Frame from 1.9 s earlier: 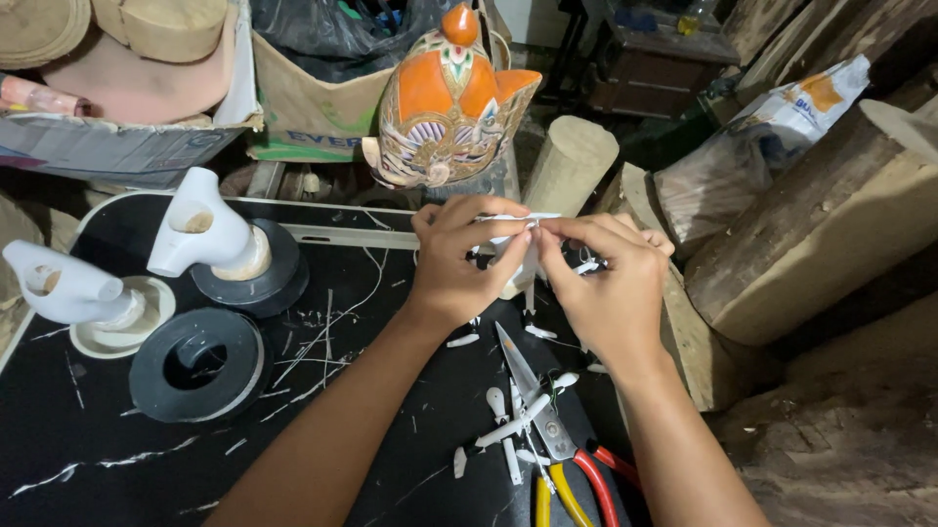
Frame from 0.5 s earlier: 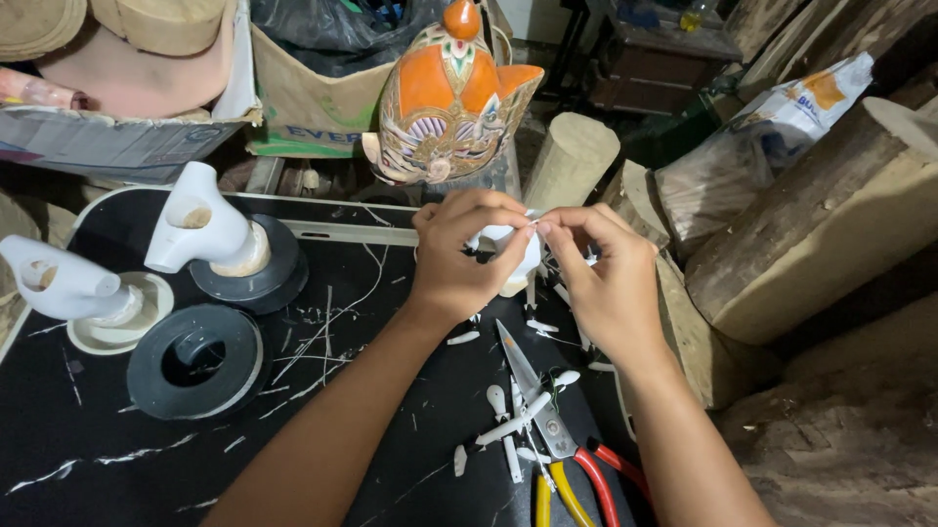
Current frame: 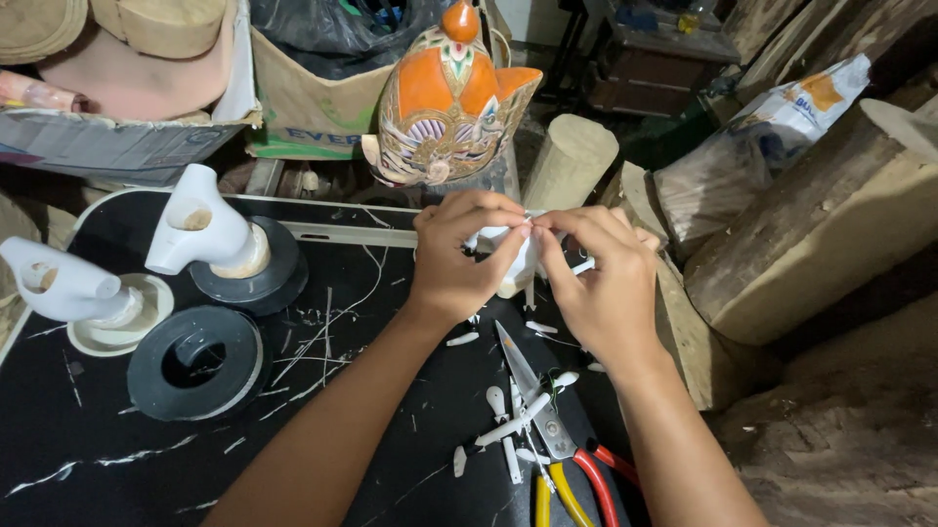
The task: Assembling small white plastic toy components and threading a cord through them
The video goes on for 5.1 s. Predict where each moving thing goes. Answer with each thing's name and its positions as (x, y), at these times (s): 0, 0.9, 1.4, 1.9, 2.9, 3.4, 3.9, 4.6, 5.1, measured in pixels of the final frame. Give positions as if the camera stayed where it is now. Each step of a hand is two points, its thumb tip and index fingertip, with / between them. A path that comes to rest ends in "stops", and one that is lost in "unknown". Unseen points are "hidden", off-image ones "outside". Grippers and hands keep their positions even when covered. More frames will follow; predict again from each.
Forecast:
thin white cord: (529, 218) (539, 225) (535, 225) (542, 227) (554, 228) (559, 229) (553, 238) (568, 233) (560, 225)
left hand: (525, 225)/(528, 229) (537, 238)/(537, 228) (534, 231)/(535, 227) (531, 235)/(534, 233) (540, 243)/(518, 202) (528, 243)/(538, 208) (546, 241)/(549, 229) (537, 240)/(546, 234) (523, 232)/(539, 232)
right hand: (536, 228)/(533, 225) (552, 222)/(544, 224) (551, 224)/(541, 229) (557, 223)/(548, 227) (536, 244)/(542, 206) (557, 234)/(556, 223) (551, 242)/(552, 236) (603, 230)/(603, 223) (596, 221)/(598, 217)

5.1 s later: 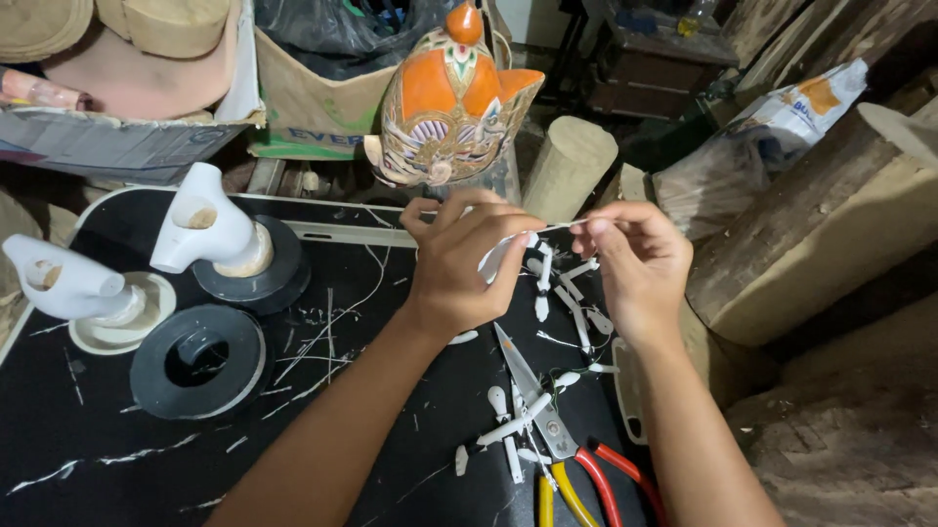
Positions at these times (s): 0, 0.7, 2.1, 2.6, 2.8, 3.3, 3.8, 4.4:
thin white cord: (558, 225) (549, 213) (516, 214) (517, 216) (519, 219) (523, 219) (521, 223) (533, 216)
white jointed puppet arm: (567, 299) (567, 299) (558, 285) (562, 286) (566, 291) (541, 264) (534, 261) (543, 273)
left hand: (522, 232)/(538, 232) (509, 218)/(510, 219) (504, 211)/(505, 206) (503, 213)/(503, 209) (505, 218)/(504, 214) (506, 213)/(507, 211) (509, 217)/(509, 214) (514, 222)/(510, 217)

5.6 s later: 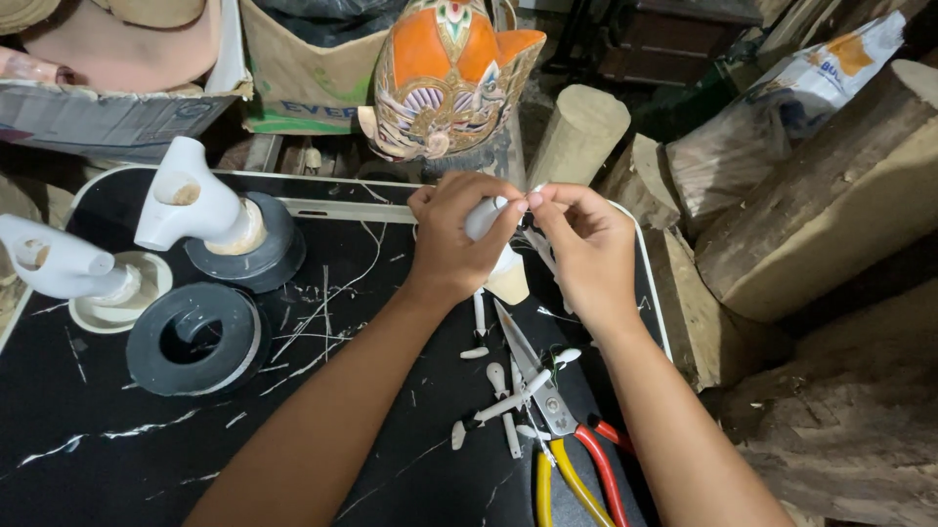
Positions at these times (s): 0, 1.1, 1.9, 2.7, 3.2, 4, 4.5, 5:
white puppet torso with wooden base: (494, 240) (500, 247) (503, 247) (497, 240) (503, 248) (505, 248) (510, 252) (510, 254)
thin white cord: (528, 196) (527, 180) (535, 194) (530, 200) (524, 195) (470, 215) (497, 227) (504, 230)
white jointed puppet arm: (542, 250) (554, 255) (558, 253) (547, 246) (540, 241) (547, 251) (552, 257) (561, 274)
left hand: (523, 205)/(520, 197) (506, 194)/(508, 196) (503, 188)/(499, 193) (530, 214)/(528, 201) (519, 196)/(516, 192) (514, 201)/(515, 197) (522, 197)/(521, 200) (520, 200)/(523, 202)
right hand: (535, 199)/(532, 193) (546, 198)/(544, 194) (565, 190)/(558, 184) (540, 197)/(544, 194) (527, 206)/(528, 197) (520, 215)/(526, 191) (539, 195)/(528, 195) (534, 203)/(529, 205)

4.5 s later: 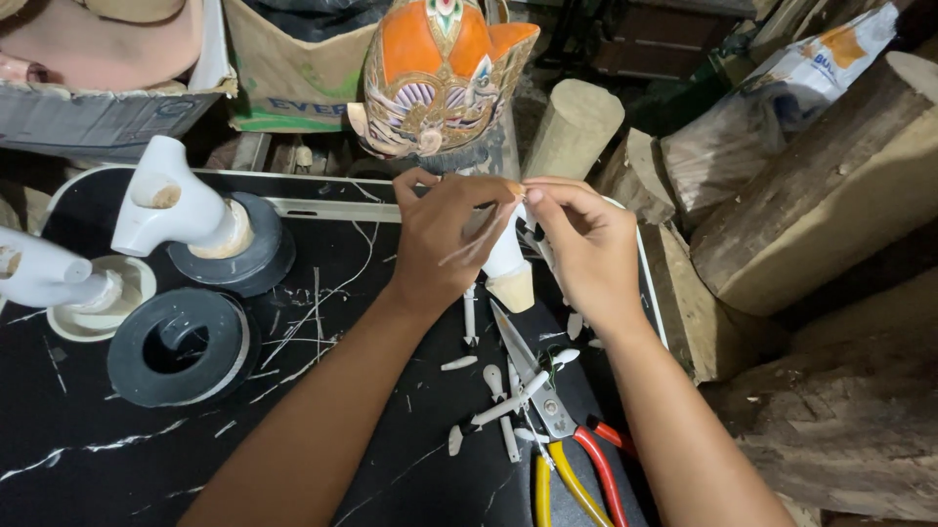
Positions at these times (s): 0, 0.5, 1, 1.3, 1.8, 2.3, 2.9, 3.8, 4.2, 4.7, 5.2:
thin white cord: (491, 227) (499, 230) (528, 197) (532, 197) (542, 196) (540, 194) (502, 228) (534, 195) (501, 188) (537, 196) (533, 197)
white jointed puppet arm: (548, 258) (557, 275) (551, 261) (555, 274) (562, 276) (562, 274) (562, 273) (561, 264) (558, 242) (564, 284) (564, 295)
left hand: (516, 196)/(516, 200) (514, 200)/(517, 202) (514, 201)/(517, 205) (515, 199)/(517, 203) (517, 202)/(520, 208) (517, 203)/(519, 206) (517, 203)/(520, 204) (518, 195)/(512, 188) (495, 183)/(486, 184) (490, 192)/(509, 187) (473, 215)/(480, 200)
right hand: (533, 194)/(523, 194) (528, 202)/(523, 204) (552, 196)/(541, 194) (549, 199)/(542, 198) (568, 199)/(561, 194) (563, 182)/(555, 183) (581, 192)/(574, 169) (571, 189)/(558, 189) (575, 186)/(564, 188) (529, 210)/(534, 192) (524, 209)/(534, 184)

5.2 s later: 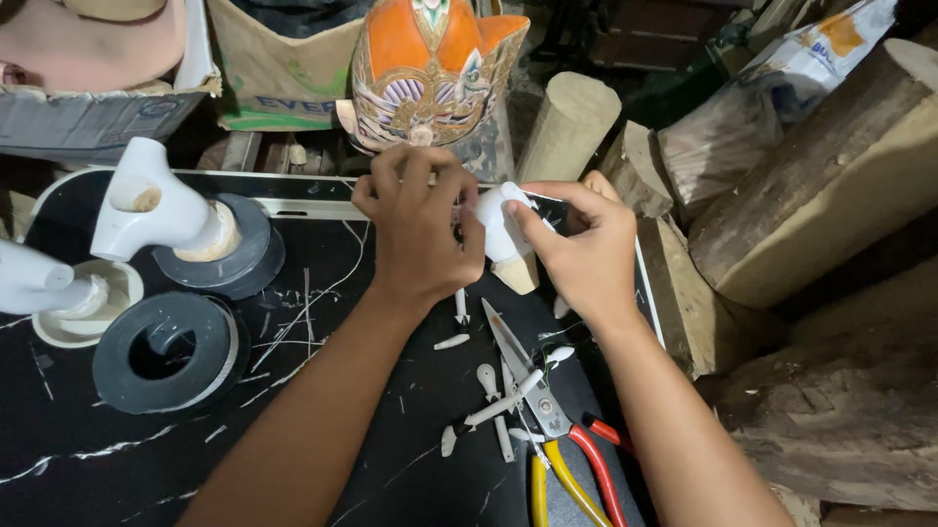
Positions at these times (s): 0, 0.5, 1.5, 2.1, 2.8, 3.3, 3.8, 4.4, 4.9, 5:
thin white cord: (525, 193) (520, 192) (481, 188) (517, 191) (517, 191) (510, 196) (487, 188) (512, 188) (509, 197) (482, 202)
white jointed puppet arm: (557, 293) (557, 291) (560, 290) (559, 291) (557, 265) stops
left hand: (463, 213)/(470, 197) (491, 191)/(497, 171) (460, 210)/(453, 193) (487, 186)/(498, 179) (491, 197)/(466, 223) (469, 189)/(449, 225) (441, 163)/(471, 191) (508, 205)/(509, 173) (514, 197)/(528, 190) (507, 190)/(530, 185)
right hand: (515, 206)/(526, 181) (514, 207)/(525, 182) (520, 207)/(528, 181) (520, 205)/(527, 186) (538, 195)/(537, 195) (538, 194)/(537, 195) (540, 193)/(540, 194) (546, 188)/(544, 189) (530, 204)/(517, 203) (546, 195)/(527, 188)

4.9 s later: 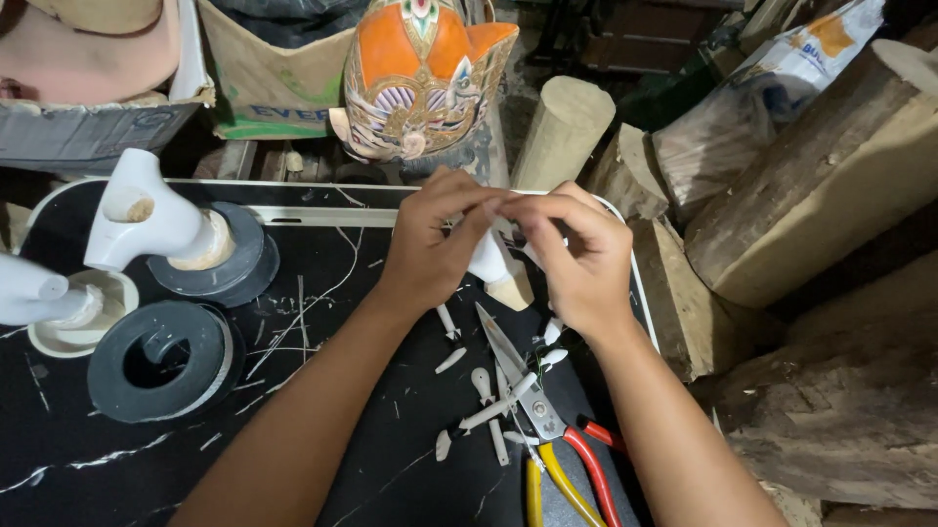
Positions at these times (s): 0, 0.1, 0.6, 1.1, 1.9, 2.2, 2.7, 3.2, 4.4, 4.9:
thin white cord: (498, 202) (472, 208) (472, 206) (475, 203) (488, 213) (478, 214) (477, 216) (479, 214) (488, 208) (482, 218)
white jointed puppet arm: (539, 265) (544, 268) (562, 315) (560, 311) (555, 308) (549, 286) (551, 287) (554, 288) (548, 281) (547, 290)
left hand: (503, 202)/(517, 195) (496, 195)/(519, 190) (496, 196)/(517, 190) (504, 201)/(505, 186) (493, 194)/(493, 199) (492, 189)/(493, 202) (496, 190)/(502, 197) (498, 190)/(500, 201) (501, 199)/(504, 204) (497, 203)/(509, 203)
right hand: (519, 209)/(506, 208) (534, 199)/(516, 193) (505, 217)/(503, 208) (511, 213)/(511, 205) (498, 223)/(500, 197) (513, 211)/(498, 204) (513, 206)/(503, 199) (511, 211)/(505, 203) (532, 191)/(524, 189) (506, 211)/(501, 195)

